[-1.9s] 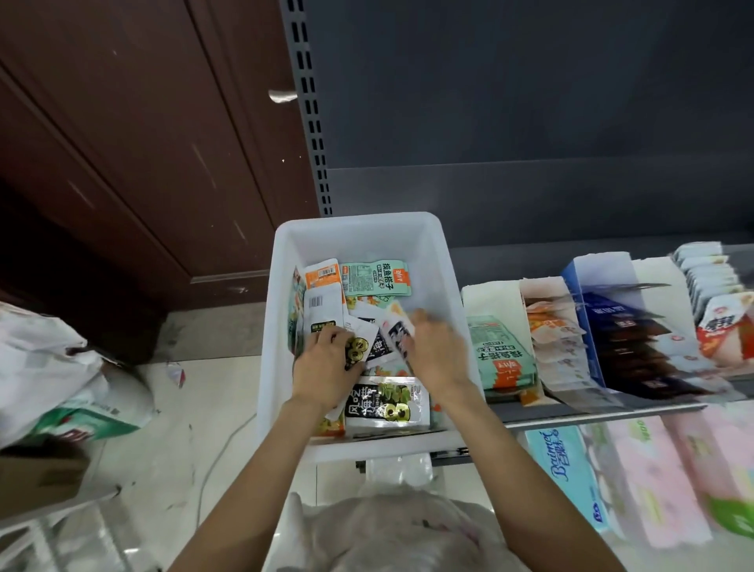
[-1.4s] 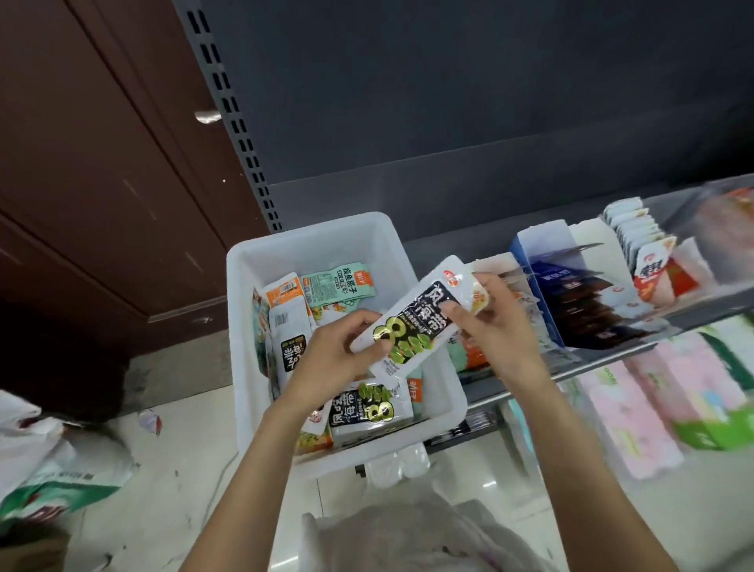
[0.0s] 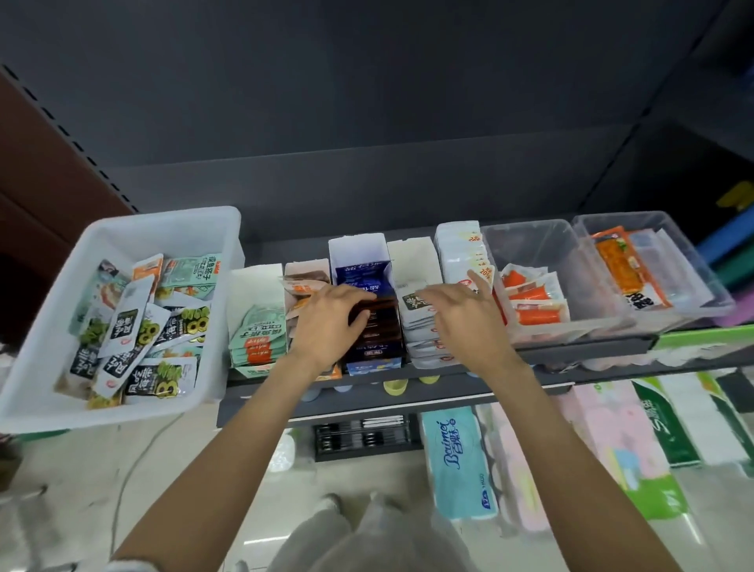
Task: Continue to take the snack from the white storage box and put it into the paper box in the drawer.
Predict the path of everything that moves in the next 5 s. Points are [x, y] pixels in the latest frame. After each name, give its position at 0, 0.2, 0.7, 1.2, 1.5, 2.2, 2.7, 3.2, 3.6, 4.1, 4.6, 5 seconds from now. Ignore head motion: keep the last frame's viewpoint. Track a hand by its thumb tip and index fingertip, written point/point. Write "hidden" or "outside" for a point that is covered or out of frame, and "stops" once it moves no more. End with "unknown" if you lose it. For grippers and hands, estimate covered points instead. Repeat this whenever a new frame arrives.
white kelp snack packet: [159, 377] [159, 377] [164, 381] [166, 329] [218, 293] [430, 284] [414, 303] [414, 303] [414, 303] [414, 303] [414, 303] hidden
white kelp snack packet: [183, 324] [183, 324] [183, 324] [183, 324] [183, 324] [183, 324] [183, 324] [170, 326] [181, 326] [200, 283] [451, 270] [420, 298]
left hand: [366, 306]/[373, 292] [320, 301]/[322, 290] [136, 379]/[118, 359] [113, 333]/[97, 324] [197, 298]/[202, 285] [425, 282]/[424, 274] [334, 283]/[344, 276] [156, 343]/[142, 320] [160, 345]/[146, 323] [165, 296]/[164, 281] [385, 271]/[385, 240] [378, 292]/[382, 267]
right hand: [443, 313]/[424, 292] [416, 285]/[392, 269] [168, 355]/[157, 352] [169, 325]/[172, 314] [228, 313]/[225, 294] [458, 283]/[451, 275] [422, 293]/[407, 271] [178, 322]/[164, 323] [180, 322]/[179, 303] [191, 280]/[207, 243] [481, 275]/[490, 277] [445, 313]/[431, 292]

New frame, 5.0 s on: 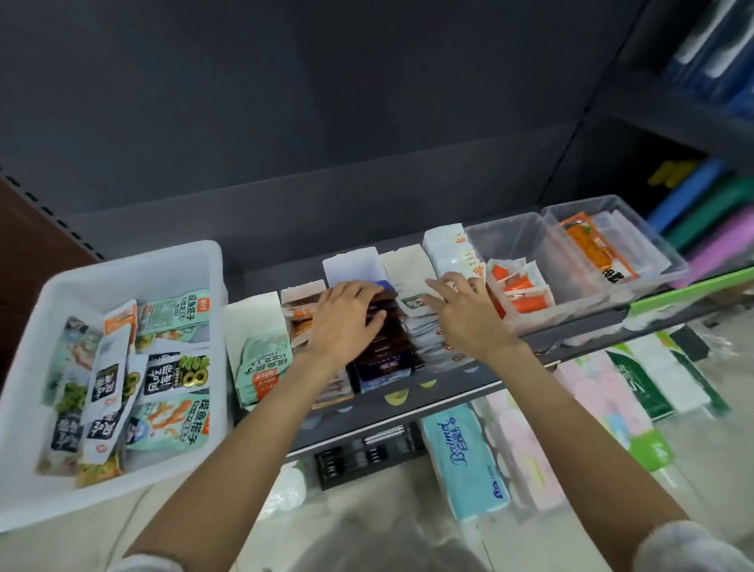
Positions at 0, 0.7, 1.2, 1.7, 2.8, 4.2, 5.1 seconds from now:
white kelp snack packet: [176, 372] [160, 379] [157, 365] [166, 331] [419, 299] [388, 310] hidden
white kelp snack packet: [106, 379] [106, 379] [106, 379] [106, 379] [106, 379] [106, 376] [270, 319]
left hand: [383, 305]/[381, 280] [153, 399]/[135, 379] [137, 395]/[124, 385] [157, 327]/[155, 310] [404, 296]/[409, 289] [108, 389]/[112, 385] [246, 298]/[250, 288]
right hand: [448, 315]/[431, 297] [187, 366]/[167, 367] [187, 370]/[161, 338] [178, 317]/[196, 267] [443, 299]/[426, 296] [162, 396]/[157, 372] [275, 294]/[282, 258]

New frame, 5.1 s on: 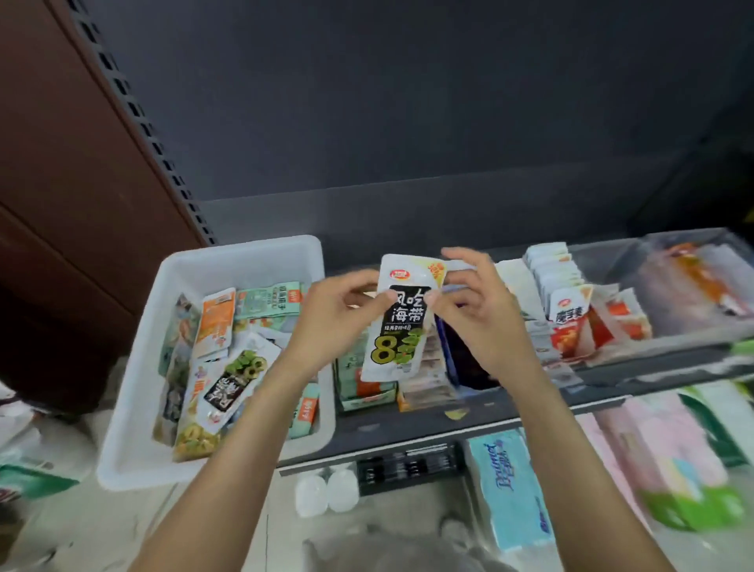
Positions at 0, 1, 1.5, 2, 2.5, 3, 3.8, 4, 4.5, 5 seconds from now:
white kelp snack packet: [403, 316] [522, 310] [520, 315] [520, 315] [520, 315] hidden hidden hidden hidden hidden
white kelp snack packet: [237, 380] [237, 380] [246, 367] [247, 377] [312, 332] [475, 302] [524, 310] stops
green snack packet: [302, 408] [302, 408] [302, 408] [302, 408] [302, 408] [302, 408] [302, 408] [302, 408] [302, 408] [259, 383]
left hand: [394, 293]/[403, 284] [523, 306]/[521, 306] [254, 376]/[241, 357] [243, 393]/[228, 364] [289, 348]/[297, 325] [470, 277]/[474, 272] [521, 316]/[523, 312] [505, 303]/[505, 301] [259, 395]/[240, 367] [251, 393]/[230, 354]
right hand: [426, 292]/[435, 258] [551, 309]/[539, 290] [306, 346]/[292, 344] [259, 354]/[265, 333] [325, 314]/[321, 300] [516, 310]/[542, 263] [553, 320]/[546, 310] [550, 304]/[533, 288] [295, 357]/[281, 356] [281, 376]/[266, 341]

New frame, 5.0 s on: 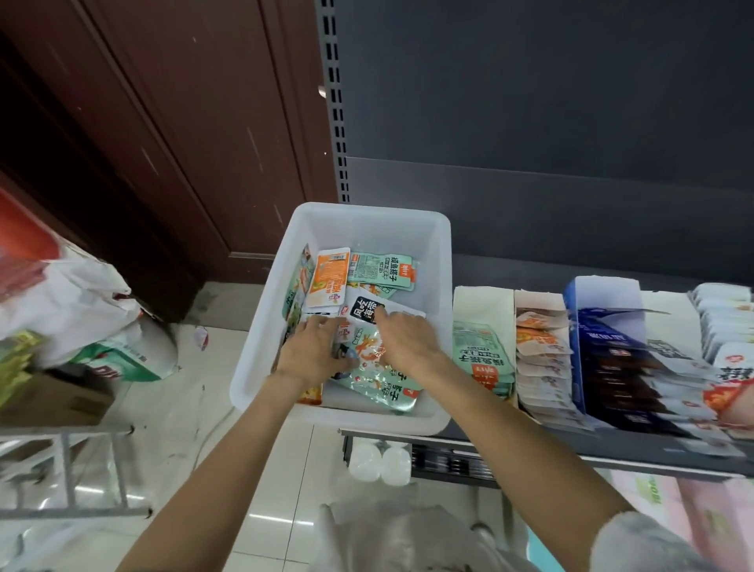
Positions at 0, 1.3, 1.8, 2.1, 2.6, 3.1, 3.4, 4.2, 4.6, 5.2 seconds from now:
green snack packet: [368, 349] [496, 334] [480, 349] [480, 349] hidden hidden hidden hidden hidden hidden
green snack packet: hidden [407, 385] [407, 385] [366, 363] [415, 335] [521, 315] [484, 337] [485, 341] [485, 341] hidden
green snack packet: hidden hidden hidden hidden [382, 377] [382, 377] [382, 377] [367, 358] [385, 341] [492, 310]
left hand: [357, 356]/[342, 313] [464, 323]/[470, 315] [412, 334]/[411, 322] [351, 363]/[349, 331] [395, 325]/[394, 323] [491, 308]/[490, 304] [459, 339]/[467, 332] [363, 369]/[366, 332] [383, 348]/[381, 331] [483, 315]/[480, 305]
right hand: [389, 348]/[380, 310] [527, 344]/[513, 323] [485, 338]/[472, 325] [383, 370]/[387, 346] [424, 317]/[425, 303] [561, 305]/[548, 297] [509, 345]/[495, 335] [392, 368]/[393, 352] [400, 323]/[395, 313] [547, 305]/[529, 312]

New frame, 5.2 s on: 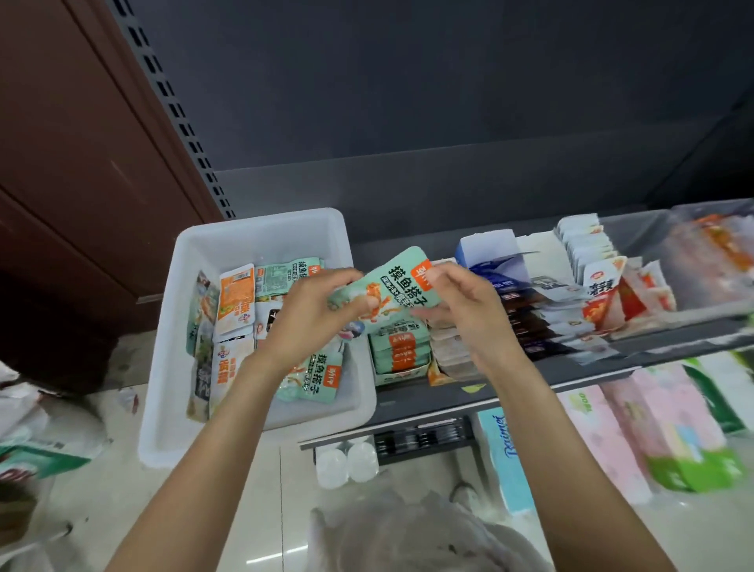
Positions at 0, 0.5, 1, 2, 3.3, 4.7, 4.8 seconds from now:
green snack packet: [386, 290] [388, 311] [392, 317] hidden hidden hidden hidden
green snack packet: [311, 373] [311, 373] [296, 368] [354, 299] [392, 310] stops
green snack packet: hidden hidden hidden [282, 370] [284, 361] [408, 255] [410, 264]
left hand: [376, 297]/[372, 288] [371, 323]/[375, 308] [264, 369]/[264, 349] [319, 301]/[322, 296] [275, 372]/[267, 342] [382, 252]/[379, 248] [386, 264]/[379, 262]
right hand: [427, 273]/[414, 283] [401, 310]/[394, 310] [316, 349]/[305, 347] [376, 284]/[374, 283] [301, 349]/[305, 340] [445, 237]/[439, 234] [441, 244]/[431, 242]

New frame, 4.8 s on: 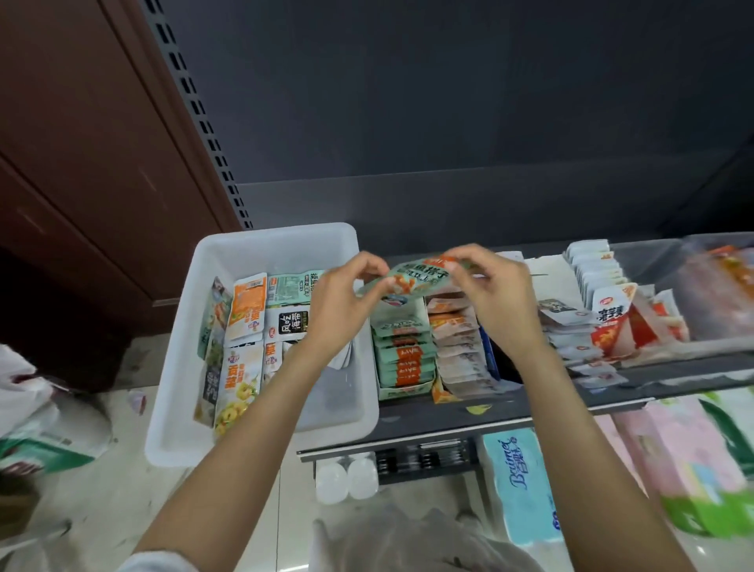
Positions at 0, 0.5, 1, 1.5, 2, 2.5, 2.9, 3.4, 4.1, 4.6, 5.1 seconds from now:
white kelp snack packet: [292, 322] [292, 322] [292, 322] [292, 322] [292, 322] [292, 322] [292, 322] [292, 322] [285, 322] [322, 304] [500, 304]
green snack packet: [418, 280] [396, 316] [402, 326] [402, 326] hidden hidden hidden hidden hidden hidden hidden
green snack packet: [281, 388] [281, 388] [284, 377] [285, 375] [324, 341] [396, 261] [403, 286] [394, 310] [404, 314] hidden hidden
left hand: [394, 279]/[388, 277] [371, 316]/[375, 310] [272, 374]/[262, 351] [277, 392]/[268, 345] [305, 330]/[313, 309] [378, 268]/[367, 264] [383, 296]/[375, 296] [379, 312]/[381, 300] [266, 338]/[252, 321] [307, 316]/[308, 296] [460, 292]/[465, 267]
right hand: [449, 262]/[439, 259] [419, 310]/[410, 310] [294, 371]/[304, 357] [304, 372]/[311, 353] [344, 294]/[334, 290] [428, 238]/[420, 239] [430, 258]/[422, 259] [417, 301]/[409, 298] [303, 328]/[294, 312] [337, 301]/[349, 268] [532, 301]/[532, 304]

